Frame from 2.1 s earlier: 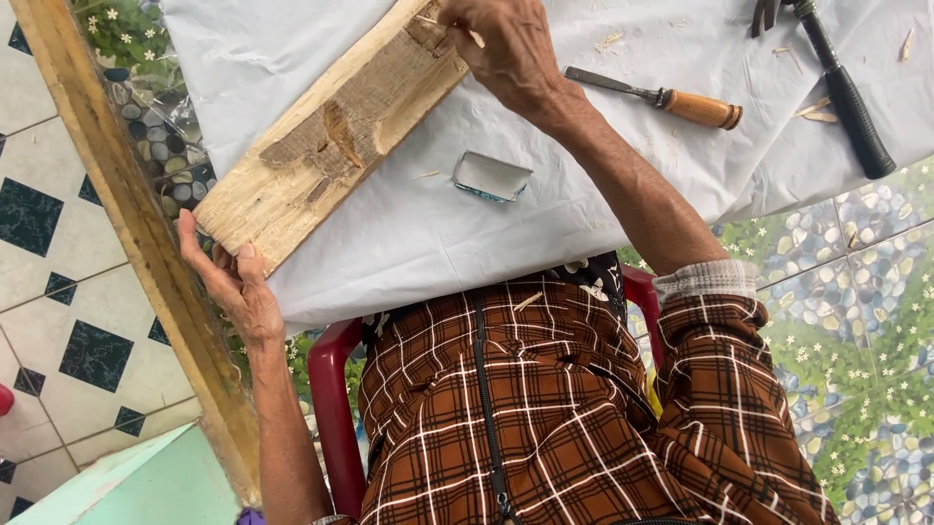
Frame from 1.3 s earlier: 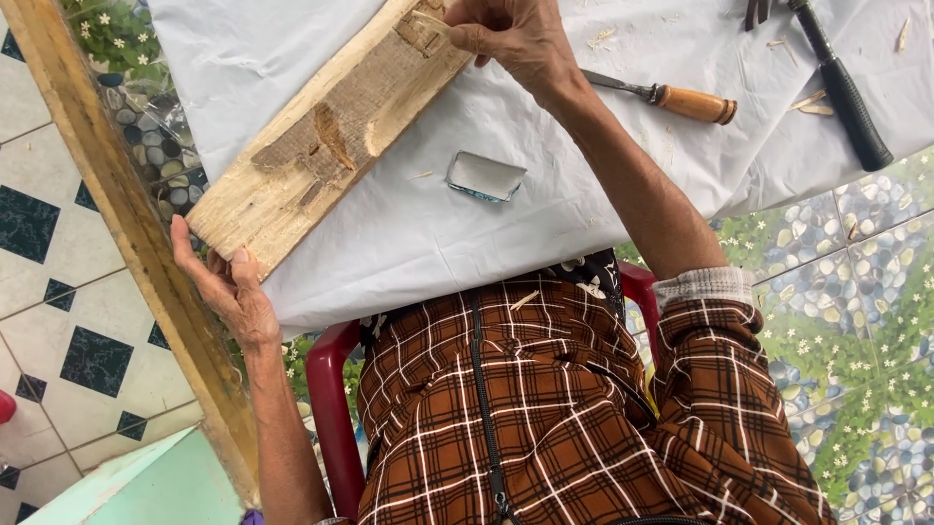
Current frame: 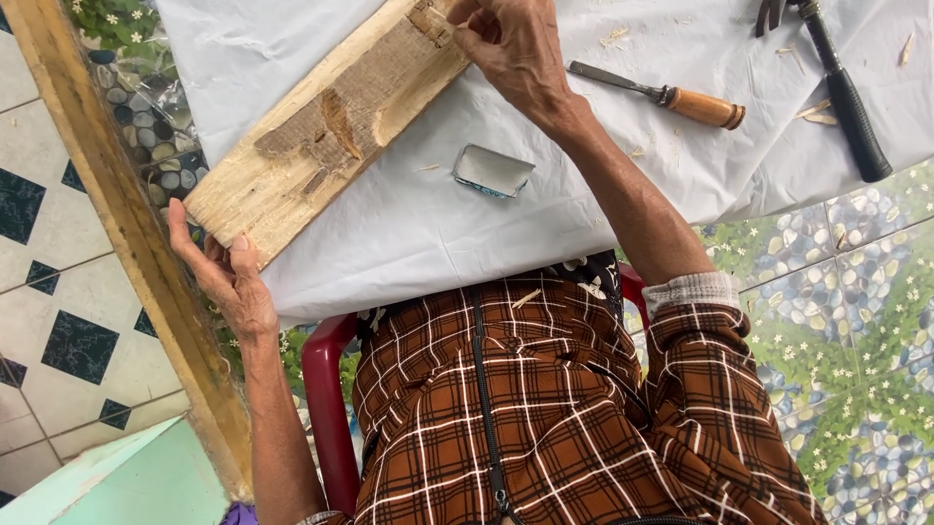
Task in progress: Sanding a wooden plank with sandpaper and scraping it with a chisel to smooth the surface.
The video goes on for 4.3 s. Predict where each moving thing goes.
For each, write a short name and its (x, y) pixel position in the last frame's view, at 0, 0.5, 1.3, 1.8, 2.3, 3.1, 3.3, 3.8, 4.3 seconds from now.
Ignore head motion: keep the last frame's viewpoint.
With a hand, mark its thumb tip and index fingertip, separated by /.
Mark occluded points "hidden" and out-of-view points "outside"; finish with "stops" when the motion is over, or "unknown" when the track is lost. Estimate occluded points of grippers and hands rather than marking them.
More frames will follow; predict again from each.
thin wood sliver: (444, 19) (428, 32) (435, 27) (456, 4) (465, 3) (462, 9) (470, 8) (470, 8) (447, 15)
right hand: (467, 30)/(455, 30) (464, 44)/(444, 41) (464, 37)/(448, 35) outside (485, 3)/(504, 25) (481, 15)/(475, 4) (487, 22)/(483, 9) (485, 22)/(487, 15) (472, 27)/(462, 29)

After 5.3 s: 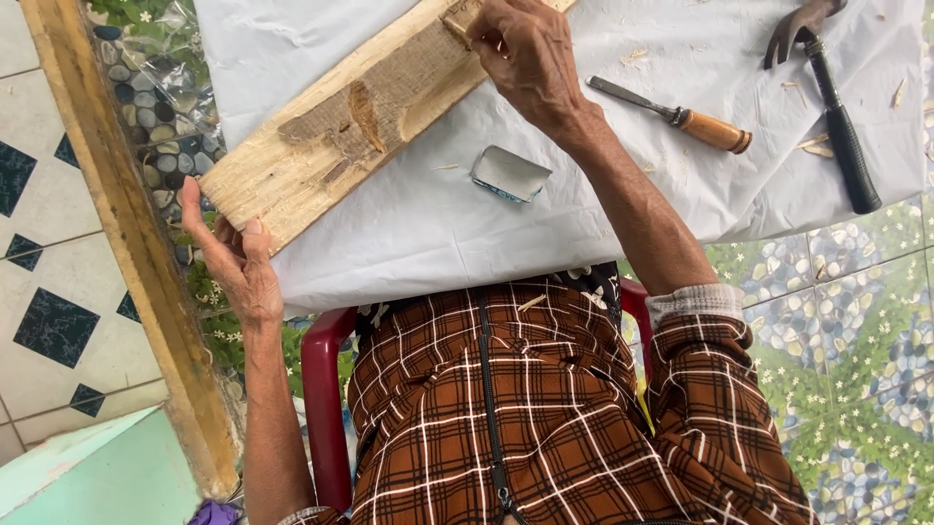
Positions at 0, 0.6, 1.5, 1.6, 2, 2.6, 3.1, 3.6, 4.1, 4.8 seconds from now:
thin wood sliver: (464, 32) (455, 29) (434, 52) (403, 82) (371, 101) (382, 122) (379, 124) (380, 117) (386, 120) (388, 115)
right hand: (486, 40)/(476, 44) (484, 42)/(471, 39) (446, 52)/(445, 57) (427, 74)/(427, 88) (397, 94)/(395, 100) (405, 114)/(405, 121) (408, 117)/(402, 122) (398, 112)/(410, 115) (407, 124)/(407, 121) (409, 118)/(409, 116)

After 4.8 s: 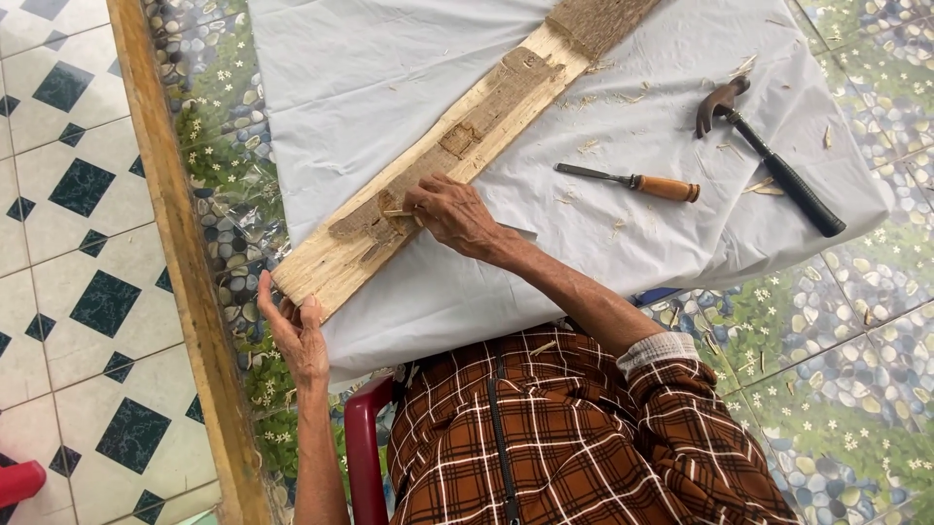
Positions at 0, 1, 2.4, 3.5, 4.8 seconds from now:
right hand: (415, 213)/(414, 211) (422, 203)/(409, 208) (415, 227)/(409, 227) (408, 197)/(407, 202) (280, 276)/(249, 264)

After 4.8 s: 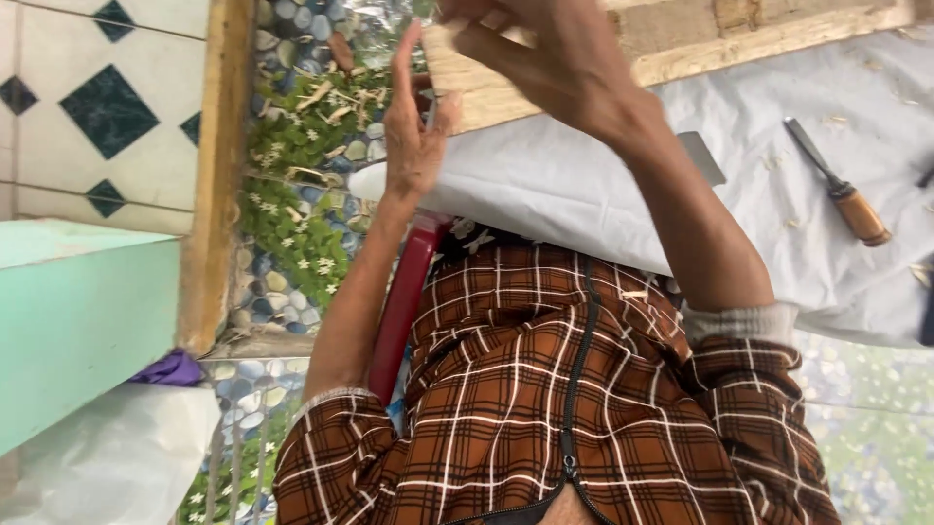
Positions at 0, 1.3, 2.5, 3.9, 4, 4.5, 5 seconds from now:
left hand: (454, 95)/(409, 32) (461, 91)/(421, 24) (462, 86)/(437, 17) (467, 85)/(447, 54) (472, 87)/(453, 54) (470, 85)/(451, 49) (474, 84)/(446, 64)
right hand: (491, 46)/(474, 1) (694, 183)/(732, 146) (743, 182)/(756, 167) (738, 180)/(748, 169) (739, 180)/(748, 168) (740, 180)/(750, 170) (733, 185)/(746, 171)

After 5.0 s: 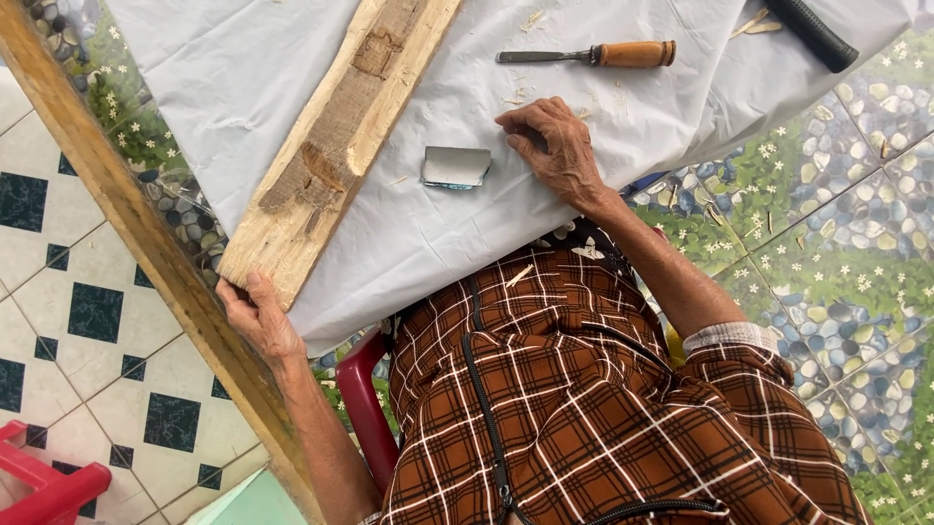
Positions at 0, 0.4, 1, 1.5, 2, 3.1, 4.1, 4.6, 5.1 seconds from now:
left hand: (248, 275)/(241, 266) (250, 273)/(241, 262) (260, 272)/(232, 260) (262, 274)/(231, 263) (257, 274)/(230, 265) (233, 282)/(239, 273) (237, 277)/(233, 273) (235, 275)/(238, 270) (225, 282)/(246, 278)
right hand: (510, 137)/(503, 122) (511, 137)/(503, 122) (508, 134)/(505, 123) (509, 135)/(506, 123) (508, 134)/(505, 123) (507, 135)/(504, 123) (509, 134)/(505, 122) (508, 134)/(504, 124) (455, 182)/(452, 133)

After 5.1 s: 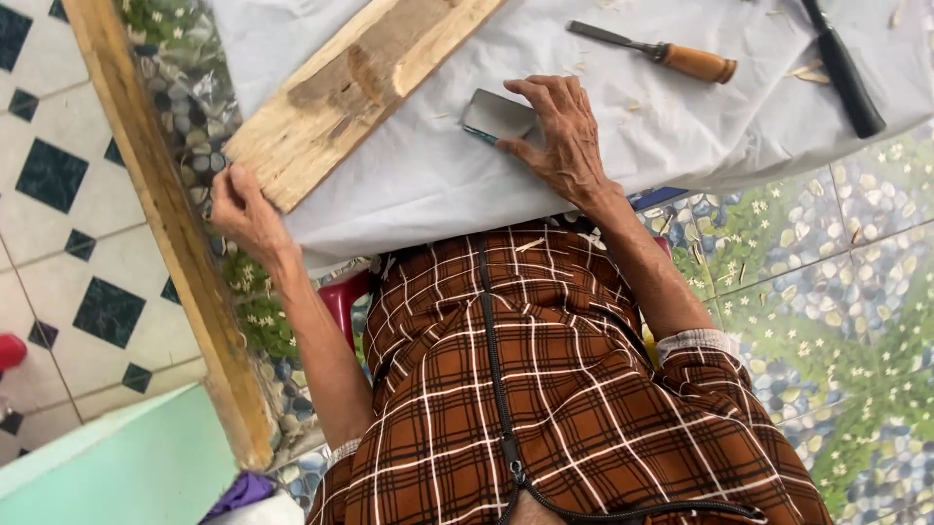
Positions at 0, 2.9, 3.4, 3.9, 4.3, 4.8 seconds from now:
folded gray sandpaper: (496, 118) hidden hidden (288, 136) hidden hidden

